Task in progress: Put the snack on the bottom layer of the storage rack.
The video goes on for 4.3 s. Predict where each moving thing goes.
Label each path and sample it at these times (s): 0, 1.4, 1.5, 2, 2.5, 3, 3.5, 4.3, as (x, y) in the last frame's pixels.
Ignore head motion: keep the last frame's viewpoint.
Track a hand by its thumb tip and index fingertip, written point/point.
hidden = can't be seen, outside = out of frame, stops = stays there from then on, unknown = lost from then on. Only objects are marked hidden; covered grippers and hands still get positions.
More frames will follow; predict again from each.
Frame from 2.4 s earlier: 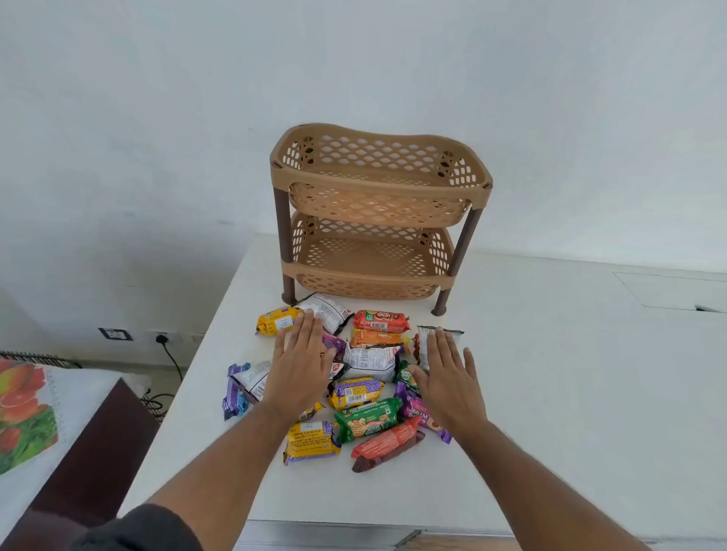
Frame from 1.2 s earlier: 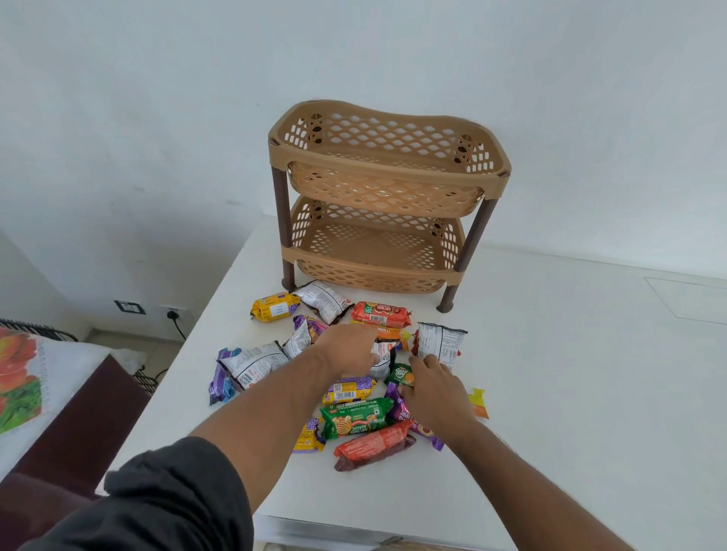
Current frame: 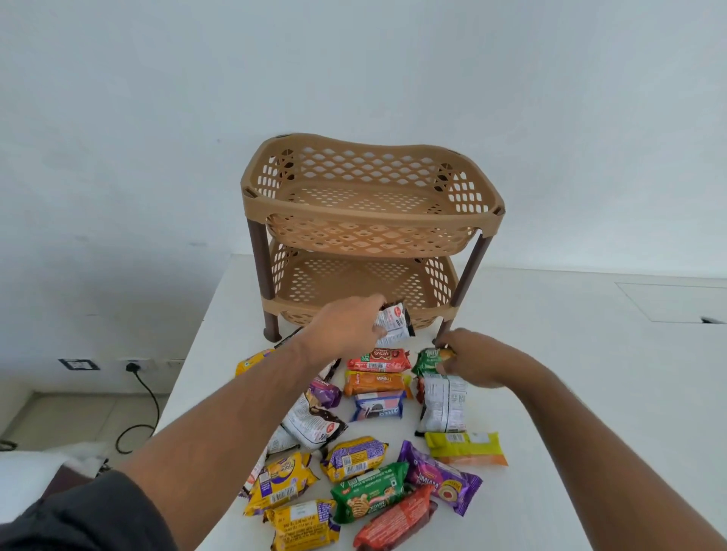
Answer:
white and black salted peanuts pouch: (392, 323) (389, 298) (392, 302) (391, 308) (392, 310) (383, 303) stops
small green snack packet: (431, 361) (408, 281) (409, 280) (411, 296) (415, 294) stops
red biscuit packet with green corner: (379, 360) (379, 360) (379, 360) (379, 360) (379, 360) (379, 360) (393, 359) (406, 341)
white and black snack pouch: (442, 404) (442, 404) (442, 404) (442, 404) (442, 404) (442, 404) (439, 390) (438, 378)
left hand: (385, 327)/(379, 305) (369, 300)/(381, 284) (375, 307)/(383, 288) (378, 311)/(384, 297) (384, 318)/(381, 302) (400, 306)/(396, 303) (394, 366)/(392, 340) (406, 344)/(393, 327)
right hand: (438, 364)/(437, 345) (418, 286)/(417, 287) (419, 285)/(416, 284) (418, 291)/(419, 294) (418, 285)/(414, 287) (423, 308)/(428, 303) (420, 383)/(472, 359) (427, 389)/(457, 343)

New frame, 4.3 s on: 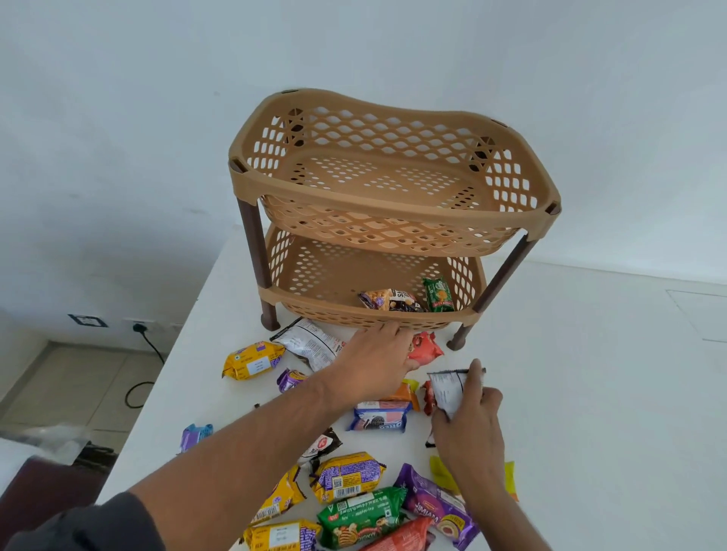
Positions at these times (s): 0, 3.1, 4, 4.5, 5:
red biscuit packet with green corner: (418, 349) hidden (302, 271) stops
white and black snack pouch: (450, 396) (338, 256) (332, 253) stops
white and black snack pouch: (309, 343) (309, 343) (309, 343) (309, 343) (328, 358)
long orange biscuit packet: (400, 393) (400, 393) (400, 393) (400, 393) (374, 391)
left hand: (417, 354)/(405, 331) (307, 265)/(306, 257) (335, 337)/(332, 304) (311, 364)/(318, 334) (307, 361)/(330, 337)
right hand: (436, 406)/(477, 358) (367, 275)/(379, 278) (382, 298)/(396, 282) (390, 341)/(392, 342) (387, 390)/(376, 374)

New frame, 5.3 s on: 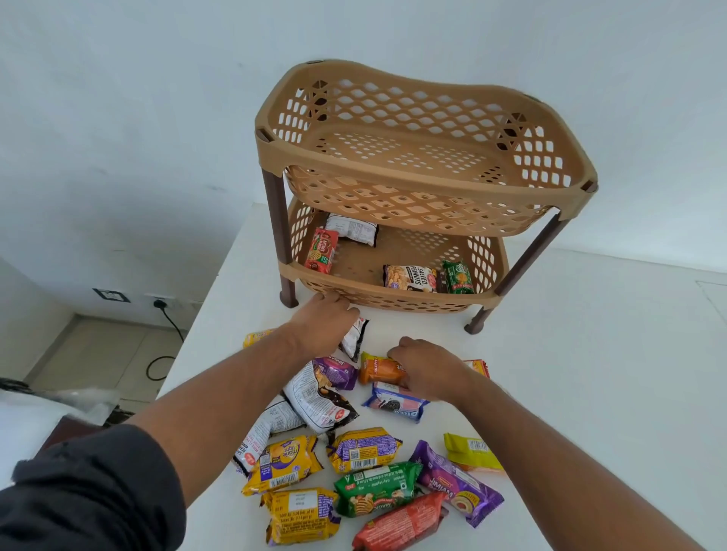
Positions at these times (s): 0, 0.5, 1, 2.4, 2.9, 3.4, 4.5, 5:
white and black snack pouch: (351, 335) (379, 308) (374, 260) (379, 271) (377, 283) (377, 277) (378, 270) (378, 270)
long orange biscuit packet: (389, 370) (404, 364) (449, 319) hidden hidden (398, 248) (407, 245) (407, 245)
left hand: (327, 327)/(349, 312) (378, 302)/(371, 290) (372, 250)/(359, 255) (384, 253)/(365, 241) (372, 267)/(372, 265) (370, 268)/(370, 266) (408, 391)/(410, 366) (400, 417)/(407, 384)
right hand: (404, 379)/(397, 367) (419, 371)/(407, 350) (442, 324)/(447, 322) unknown

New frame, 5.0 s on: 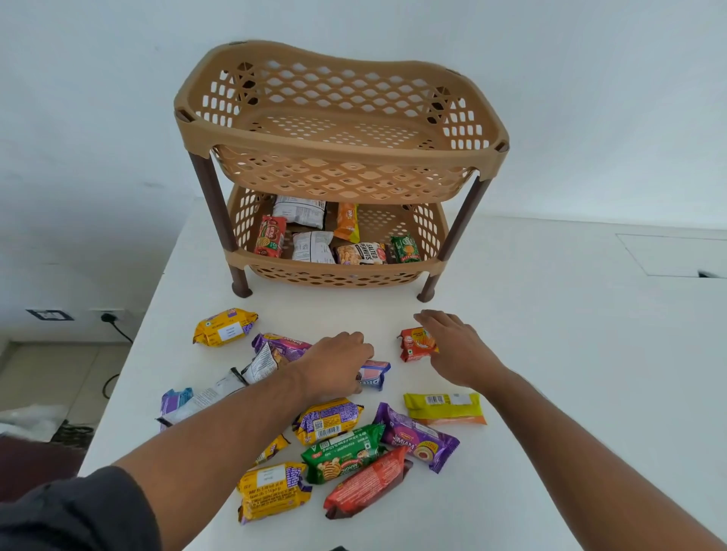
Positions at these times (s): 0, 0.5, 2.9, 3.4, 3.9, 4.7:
blue and pink Oreo packet: (369, 374) (380, 351) hidden hidden hidden (371, 210)
small red-orange snack packet: (419, 343) (415, 344) hidden hidden (382, 224) (382, 224)
left hand: (362, 387)/(367, 356) (377, 360)/(375, 339) unknown
right hand: (443, 351)/(417, 311) (419, 357)/(410, 322) unknown

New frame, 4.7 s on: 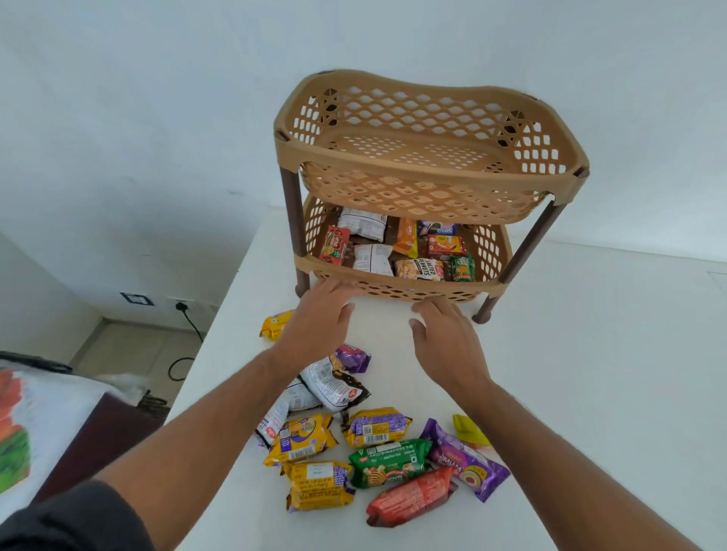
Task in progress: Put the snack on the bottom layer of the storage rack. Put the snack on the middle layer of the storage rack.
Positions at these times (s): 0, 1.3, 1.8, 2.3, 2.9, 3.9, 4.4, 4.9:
white and black snack pouch: (333, 383) (342, 358) (433, 133) (460, 104) (434, 161) (407, 168) (409, 168) (428, 167)
white and black snack pouch: (285, 407) (302, 386) (333, 250) (381, 85) (355, 153) (367, 160) (367, 162) (354, 158)
left hand: (343, 309)/(354, 296) (320, 384)/(310, 349) (356, 255)/(349, 208) (393, 100)/(401, 56) (362, 165)/(374, 144) (348, 171)/(350, 167) (349, 177)/(346, 170) (393, 134)/(373, 126)
right hand: (412, 323)/(411, 311) (334, 363)/(348, 344) (428, 138)/(445, 104) (467, 112)/(475, 94) (438, 177)/(428, 175) (433, 177)/(414, 174) (427, 177)/(415, 173) (424, 140)/(423, 150)

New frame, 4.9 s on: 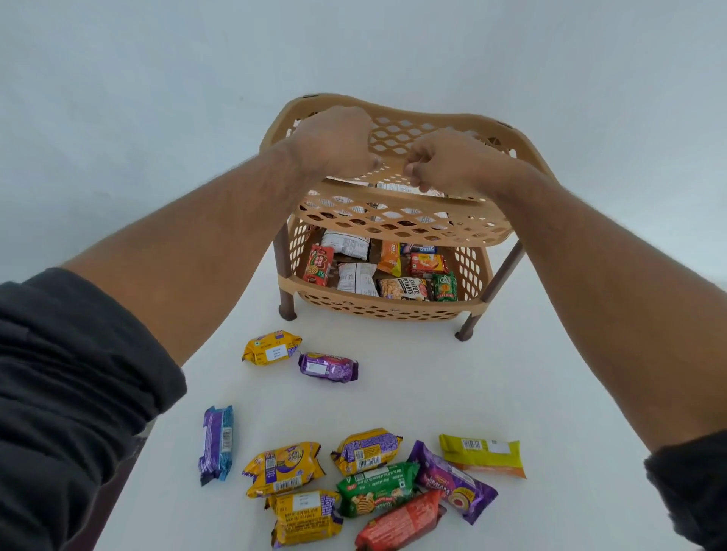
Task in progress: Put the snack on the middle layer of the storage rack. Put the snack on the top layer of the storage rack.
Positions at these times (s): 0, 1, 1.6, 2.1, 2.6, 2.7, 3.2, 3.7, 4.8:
small purple biscuit packet: (328, 367) (328, 367) (344, 371) (367, 363) (485, 240) (491, 191) (467, 95) (473, 131) (476, 179)
large purple and pink biscuit packet: (452, 482) (452, 482) (435, 476) (452, 449) (557, 204) (563, 157) (486, 173) (472, 191) (477, 200)
left hand: (378, 161)/(358, 153) (370, 380)/(374, 344) (337, 381)/(344, 353) (366, 370)/(370, 344) (479, 268)/(473, 234) (484, 214)/(478, 183) (455, 121)/(448, 105) (455, 143)/(459, 137) (460, 174)/(472, 184)
right hand: (408, 167)/(407, 176) (446, 449)/(438, 418) (462, 491)/(437, 448) (462, 463)/(454, 424) (528, 240)/(548, 203) (526, 185)/(554, 154) (473, 191)/(495, 173) (477, 205)/(483, 202) (504, 169)/(506, 167)

